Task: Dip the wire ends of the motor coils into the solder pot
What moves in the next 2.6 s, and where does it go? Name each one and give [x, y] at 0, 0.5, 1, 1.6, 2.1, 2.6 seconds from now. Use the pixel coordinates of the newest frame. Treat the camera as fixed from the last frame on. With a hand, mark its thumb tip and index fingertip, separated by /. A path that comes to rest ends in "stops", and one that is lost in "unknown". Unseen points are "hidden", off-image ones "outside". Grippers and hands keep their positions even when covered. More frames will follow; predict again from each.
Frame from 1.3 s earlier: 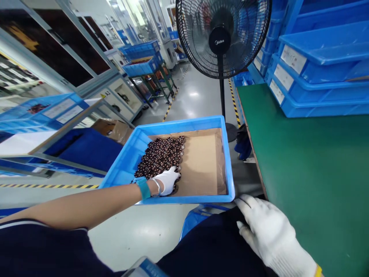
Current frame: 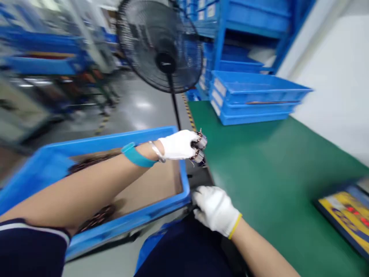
handful of copper-wound motor coils: [199, 149] [272, 172] [266, 168] stops
left hand: [197, 154]/[201, 151] [277, 175]/[275, 171] [104, 210]/[106, 207] [120, 183]/[116, 176] [137, 185]/[127, 166] [135, 188]/[128, 166]
right hand: [196, 212]/[197, 201] [199, 227]/[198, 206] [206, 220]/[197, 209] [207, 224]/[197, 212] [207, 222]/[197, 210] [207, 221]/[197, 210]

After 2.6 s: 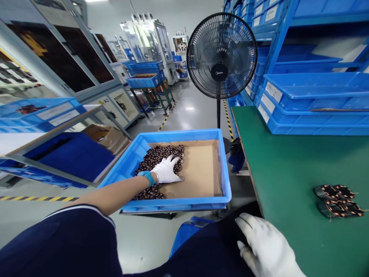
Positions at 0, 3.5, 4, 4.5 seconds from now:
left hand: [182, 179]/[180, 159] [185, 150]/[178, 140] [190, 150]/[178, 143] [189, 149]/[179, 145]

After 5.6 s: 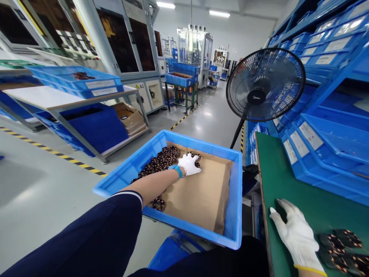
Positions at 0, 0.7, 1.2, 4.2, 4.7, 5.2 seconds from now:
handful of copper-wound motor coils: hidden hidden hidden hidden [168, 147] [208, 178]
right hand: [275, 210]/[279, 201] [288, 246]/[294, 233] outside unknown

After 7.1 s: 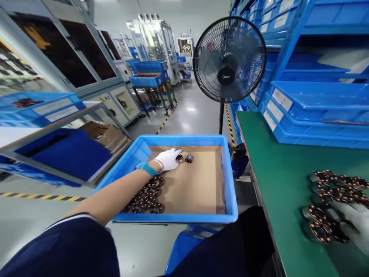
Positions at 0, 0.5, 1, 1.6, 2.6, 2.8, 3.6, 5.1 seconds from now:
copper-wound motor coil: [189, 158] [187, 157] [183, 155] [184, 160] [172, 174] [172, 174] hidden hidden
copper-wound motor coil: hidden hidden [156, 177] [164, 169] hidden hidden hidden hidden
large bunch of motor coils: hidden hidden hidden hidden [152, 178] [152, 178] [161, 177] [162, 173]
left hand: [181, 163]/[183, 151] [190, 163]/[187, 157] [156, 182]/[155, 173] [164, 173]/[168, 165] [145, 186]/[155, 162] [143, 184]/[154, 165] [149, 188]/[162, 164] [155, 179]/[168, 160]

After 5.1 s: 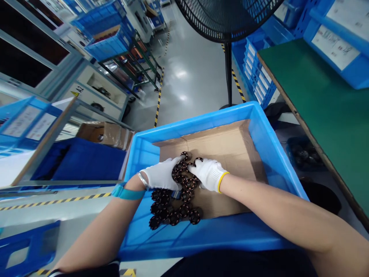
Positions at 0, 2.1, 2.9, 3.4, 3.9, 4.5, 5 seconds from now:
large bunch of motor coils: [186, 172] outside outside outside outside outside outside
left hand: [182, 185]/[186, 156] outside outside outside unknown
right hand: [200, 185]/[192, 170] outside unknown

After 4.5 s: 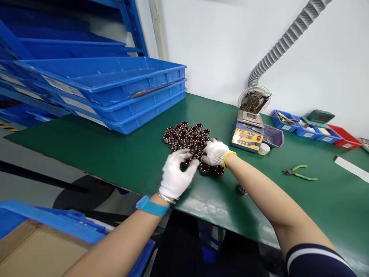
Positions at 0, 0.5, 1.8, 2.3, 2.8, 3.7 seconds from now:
large bunch of motor coils: [197, 155] [194, 157] [191, 143] hidden hidden hidden
copper-wound motor coil: hidden [241, 156] [288, 184] hidden hidden hidden
left hand: [196, 161]/[192, 157] [181, 154]/[178, 148] unknown
right hand: [202, 157]/[207, 155] [242, 154]/[241, 157] [196, 158]/[216, 136] unknown

